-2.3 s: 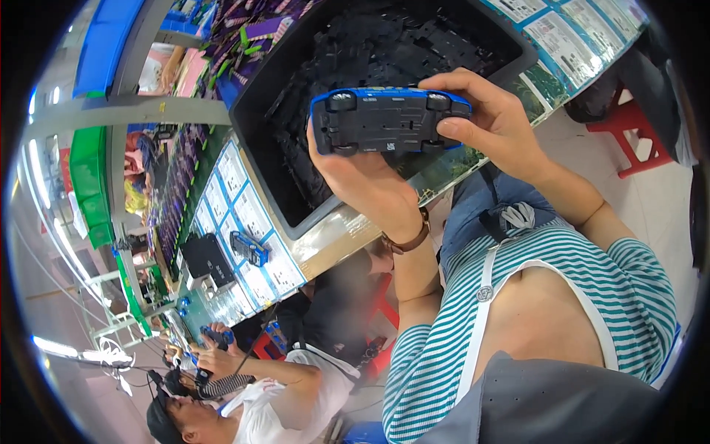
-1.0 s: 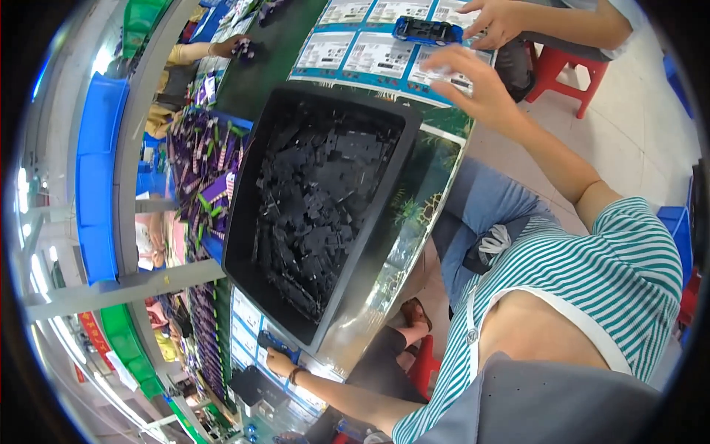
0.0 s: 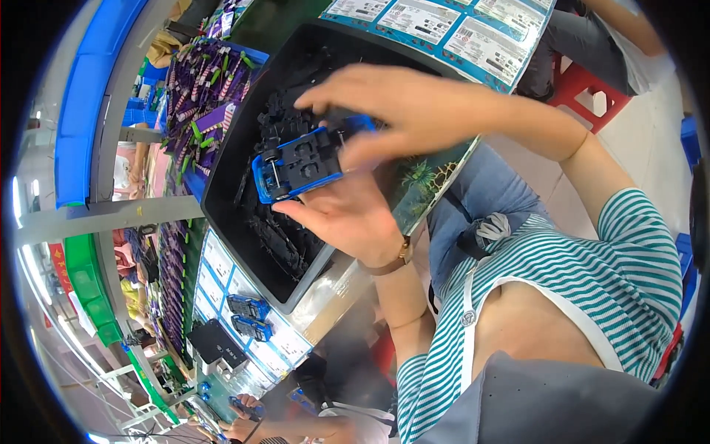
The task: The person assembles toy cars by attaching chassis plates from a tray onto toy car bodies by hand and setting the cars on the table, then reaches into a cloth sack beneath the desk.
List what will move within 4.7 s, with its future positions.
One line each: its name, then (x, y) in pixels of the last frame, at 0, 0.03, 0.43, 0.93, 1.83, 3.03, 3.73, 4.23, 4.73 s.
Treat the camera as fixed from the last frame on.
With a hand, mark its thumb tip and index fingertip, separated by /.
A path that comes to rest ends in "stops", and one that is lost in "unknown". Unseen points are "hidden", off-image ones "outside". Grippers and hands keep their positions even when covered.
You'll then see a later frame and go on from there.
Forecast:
blue toy car: (311, 161) (313, 165) (298, 188) (301, 192) (304, 187) (296, 197) (302, 198) (310, 196) (307, 204)
black chassis plate: hidden hidden hidden hidden (304, 87) (294, 200) (304, 200) (310, 200) (302, 216)
left hand: (272, 210)/(287, 141) (267, 214)/(281, 147) (265, 233)/(267, 180) (269, 238)/(265, 189) (270, 237)/(267, 185) (282, 209)/(285, 169) (279, 212)/(284, 173) (259, 237)/(262, 200) (276, 243)/(279, 212)
right hand: (350, 146)/(320, 101) (345, 135)/(317, 94) (359, 106)/(354, 92) (337, 103)/(308, 83) (325, 93)/(311, 72) (325, 203)/(288, 186) (337, 190)/(321, 165) (354, 191)/(330, 165) (353, 197)/(329, 169)

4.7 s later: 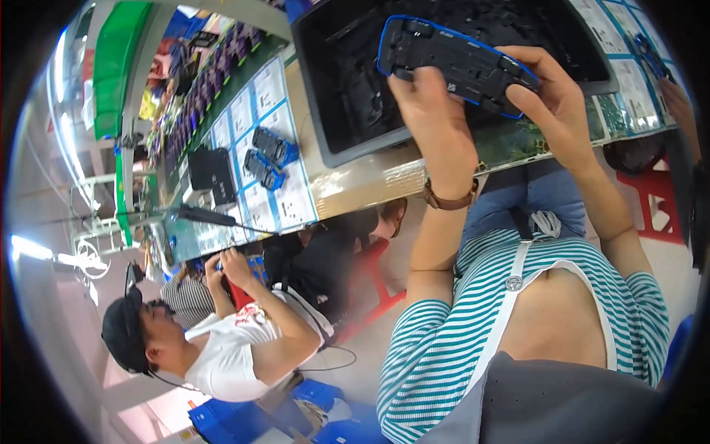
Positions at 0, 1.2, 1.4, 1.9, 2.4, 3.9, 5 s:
blue toy car: (457, 64) (286, 118) stops
blue toy car: (650, 55) (650, 55) (636, 59) (549, 38) (441, 45) (435, 55) (444, 56)
black chassis plate: (456, 68) (285, 116) stops
black chassis plate: hidden hidden hidden hidden hidden outside (444, 17)
left hand: (406, 74)/(421, 53) (259, 113)/(249, 117) (239, 97)/(229, 84) (470, 38)/(510, 11) (378, 58)/(404, 20) (373, 82)/(392, 36) (378, 70)/(408, 23)

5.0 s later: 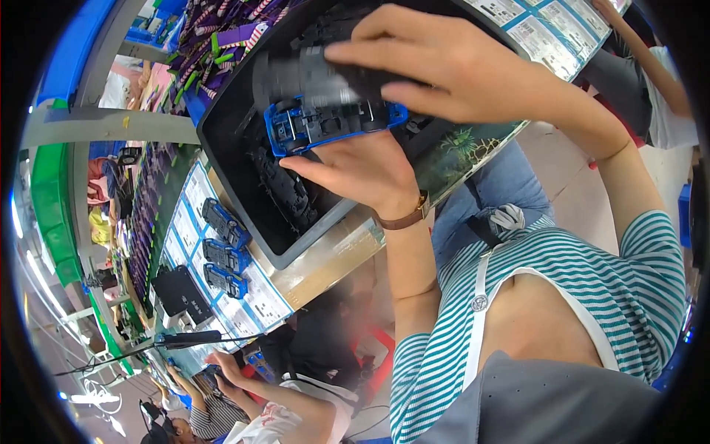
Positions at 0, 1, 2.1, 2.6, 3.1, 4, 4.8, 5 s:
blue toy car: (335, 122) (338, 115) (206, 284) (221, 306) stops
black chassis plate: (322, 78) (337, 118) (204, 282) hidden hidden (222, 302) stops
green woven sack: hidden hidden hidden hidden hidden (372, 231) (381, 236) (385, 238)
left hand: (278, 165)/(291, 97) (310, 125)/(316, 87) (201, 288)/(191, 291) (200, 303)/(205, 305) (210, 254)/(187, 242) (388, 225)/(383, 220) (361, 271)/(355, 263) (349, 261)/(341, 252)
right hand: (392, 89)/(350, 58) (387, 124)/(366, 93) (448, 94)/(416, 57) (473, 89)/(451, 65) (551, 54)/(543, 39) (583, 178)/(575, 176) (417, 229)/(416, 224) (437, 245)/(434, 239)

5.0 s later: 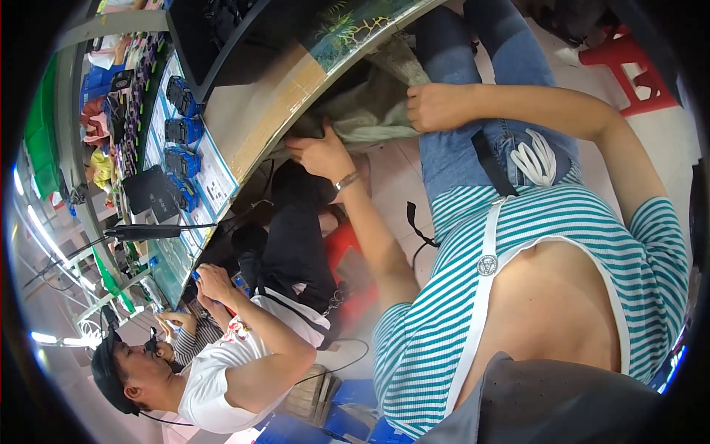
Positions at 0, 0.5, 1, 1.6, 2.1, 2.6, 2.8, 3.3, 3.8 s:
green woven sack: (364, 111) (354, 148) (360, 152) (356, 154) (356, 163) (352, 168) (351, 163) (357, 174) (356, 175)
handful of black chassis plates: hidden hidden hidden hidden (320, 129) (332, 137) (329, 155) (184, 39) hidden
left hand: (321, 142)/(313, 133) (313, 178)/(317, 153) (319, 192)/(317, 167) (320, 193)/(317, 168) (314, 208)/(313, 181) (318, 204)/(318, 174) (321, 200)/(322, 172) (320, 204)/(318, 179) (324, 209)/(322, 185)
right hand: (430, 128)/(427, 121) (344, 114)/(318, 112) (361, 121)/(319, 117) (317, 124)/(313, 113) (355, 131)/(333, 132) (377, 117)/(347, 135) (368, 141)/(341, 166) outside (341, 133)/(308, 130)

